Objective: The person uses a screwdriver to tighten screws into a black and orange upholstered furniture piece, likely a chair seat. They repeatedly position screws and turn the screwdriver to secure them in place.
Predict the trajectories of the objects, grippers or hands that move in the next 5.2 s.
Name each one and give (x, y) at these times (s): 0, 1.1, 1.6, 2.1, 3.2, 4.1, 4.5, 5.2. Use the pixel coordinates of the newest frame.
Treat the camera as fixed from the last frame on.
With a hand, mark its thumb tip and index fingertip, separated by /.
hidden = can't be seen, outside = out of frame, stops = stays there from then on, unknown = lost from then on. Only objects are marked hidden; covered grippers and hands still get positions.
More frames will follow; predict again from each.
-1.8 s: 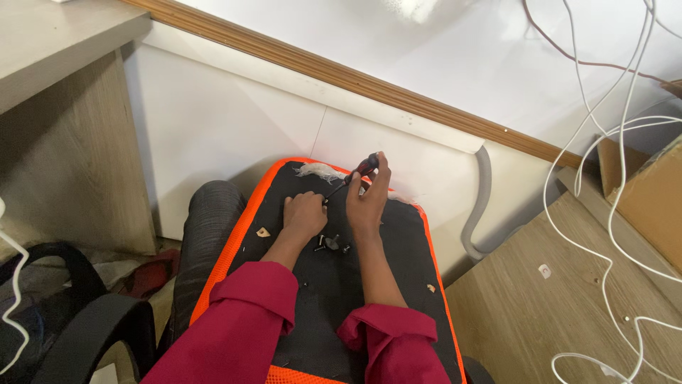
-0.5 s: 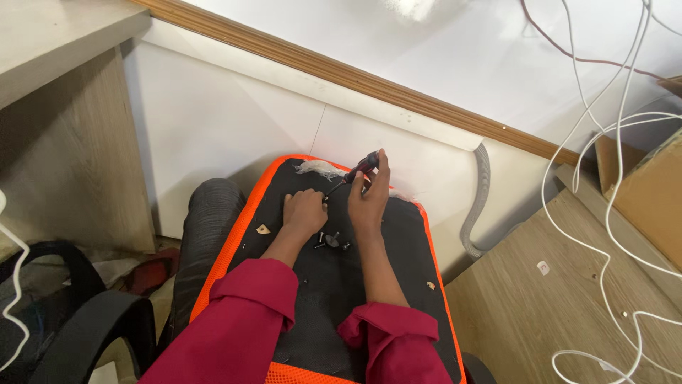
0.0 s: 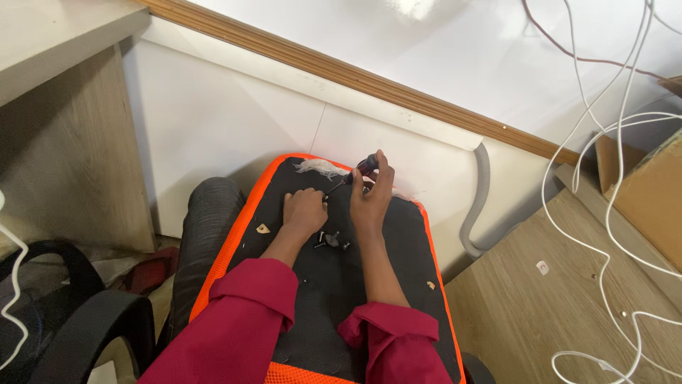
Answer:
screwdriver with dark red and black handle: (353, 176) (354, 175) (353, 174) (352, 177) (361, 181) (368, 187) stops
small metal screw: (325, 197) (326, 198) (327, 197) (327, 196) (343, 203) stops
left hand: (324, 205)/(321, 205) (325, 206)/(323, 202) (325, 205)/(323, 203) (327, 204)/(324, 201) (330, 211)/(328, 205) (326, 209)/(325, 200) (322, 212)/(326, 189) (313, 198)/(313, 188)
right hand: (356, 171)/(378, 151) (359, 173)/(379, 152) (351, 175)/(373, 152) (355, 176)/(378, 153) (360, 182)/(377, 159) (370, 186)/(391, 165) (362, 185)/(382, 164) (365, 185)/(383, 165)

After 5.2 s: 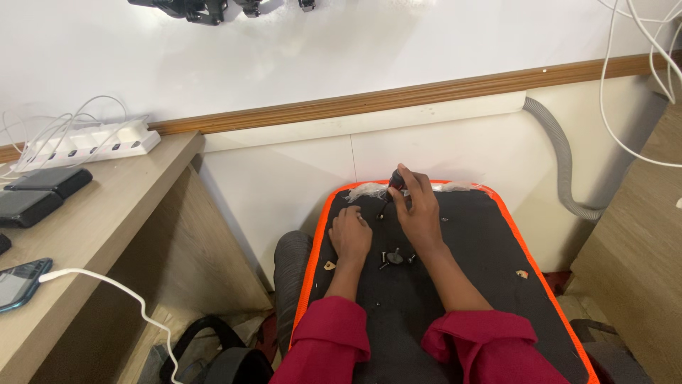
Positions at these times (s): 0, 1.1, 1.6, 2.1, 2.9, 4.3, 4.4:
right hand: (392, 190)/(399, 165) (398, 189)/(410, 163) (394, 193)/(407, 168) (402, 191)/(412, 164) (397, 192)/(410, 167) (392, 194)/(402, 168) (398, 193)/(411, 164)

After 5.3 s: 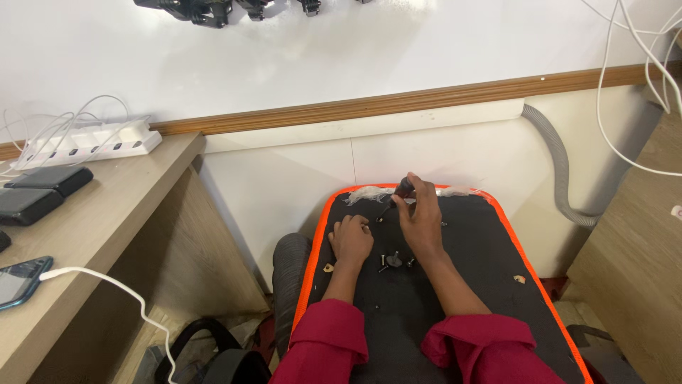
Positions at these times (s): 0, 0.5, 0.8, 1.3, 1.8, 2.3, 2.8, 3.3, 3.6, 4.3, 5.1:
screwdriver with dark red and black handle: (395, 196) (392, 196) (391, 195) (388, 197) (388, 197) (393, 196) (390, 197) (392, 196) (442, 211) (447, 218) (440, 222)
left hand: (365, 229)/(364, 222) (368, 228)/(368, 222) (368, 228)/(368, 222) (369, 228)/(369, 223) (369, 228)/(369, 223) (369, 229)/(369, 223) (379, 233)/(375, 212) (378, 231)/(375, 217) (379, 229)/(376, 219) (378, 221)/(380, 222) (383, 220)/(374, 223)
right hand: (396, 196)/(408, 171) (396, 195)/(405, 167) (394, 195)/(403, 167) (389, 196)/(395, 169) (387, 198)/(393, 173) (394, 197)/(402, 171) (393, 197)/(399, 170) (394, 197)/(402, 172) (463, 207)/(485, 201) (471, 218)/(488, 215) (465, 219)/(486, 214)

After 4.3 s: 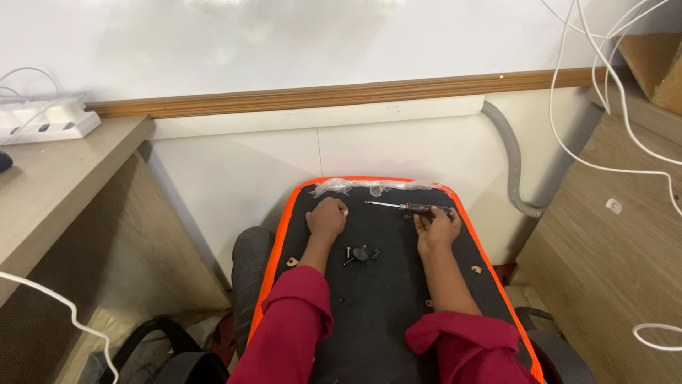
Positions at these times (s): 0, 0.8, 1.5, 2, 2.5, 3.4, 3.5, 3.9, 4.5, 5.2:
screwdriver with dark red and black handle: (411, 208) (404, 212) (382, 214) (380, 214) (377, 216) (376, 217) (376, 216) (350, 227) (352, 230) (361, 231)
left hand: (345, 212)/(346, 213) (350, 211)/(340, 213) (346, 209)/(340, 212) (350, 209)/(341, 211) (347, 212)/(344, 211) (349, 212)/(339, 213) (348, 210)/(338, 212) (346, 212)/(343, 212) (347, 207)/(341, 214) (376, 238)/(362, 232)
right hand: (433, 208)/(449, 204) (428, 208)/(447, 203) (398, 207)/(413, 198) (394, 208)/(410, 198) (390, 209)/(407, 199) (390, 209)/(407, 199) (390, 208)/(407, 199) (370, 221)/(382, 215) (356, 249)/(351, 242) (399, 216)/(397, 212)

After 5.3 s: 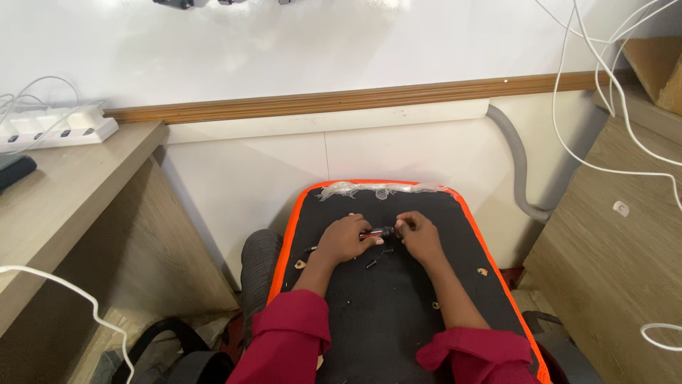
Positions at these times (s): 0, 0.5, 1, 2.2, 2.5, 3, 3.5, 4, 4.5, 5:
screwdriver with dark red and black handle: (368, 233) (344, 222) (352, 235) (346, 217) (377, 207) (369, 194) (365, 196) (348, 184) stops
black chair seat with orange edge: (385, 290) (385, 290) (380, 289) (336, 290) stops
left hand: (384, 242)/(369, 232) (356, 218)/(343, 223) (382, 227)/(366, 224) (348, 224)/(338, 207) (343, 223)/(343, 222) (350, 230)/(344, 208) (351, 228)/(340, 206) (350, 227)/(342, 208) (348, 229)/(343, 214) (347, 229)/(343, 215)
right hand: (400, 222)/(399, 218) (352, 239)/(360, 222) (451, 226)/(469, 228) (365, 202)/(378, 196) (405, 192)/(413, 187) (372, 193)/(398, 169) (365, 196)/(382, 170) (351, 174)/(351, 147) (338, 164)/(342, 142) (346, 156)/(345, 141)

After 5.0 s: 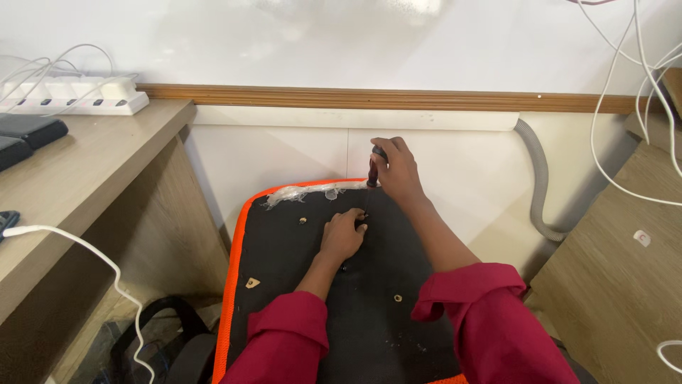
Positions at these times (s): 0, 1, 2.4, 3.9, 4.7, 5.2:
screwdriver with dark red and black handle: (372, 178) (367, 182) (365, 184) (353, 193) (375, 189) (382, 191)
left hand: (364, 227)/(361, 213) (362, 227)/(361, 219) (360, 229)/(360, 227) (361, 238)/(361, 235) stops
right hand: (373, 155)/(374, 140) (367, 161)/(367, 143) (361, 173)/(364, 150) (349, 180)/(347, 163) (378, 180)/(380, 155) (387, 180)/(394, 160)

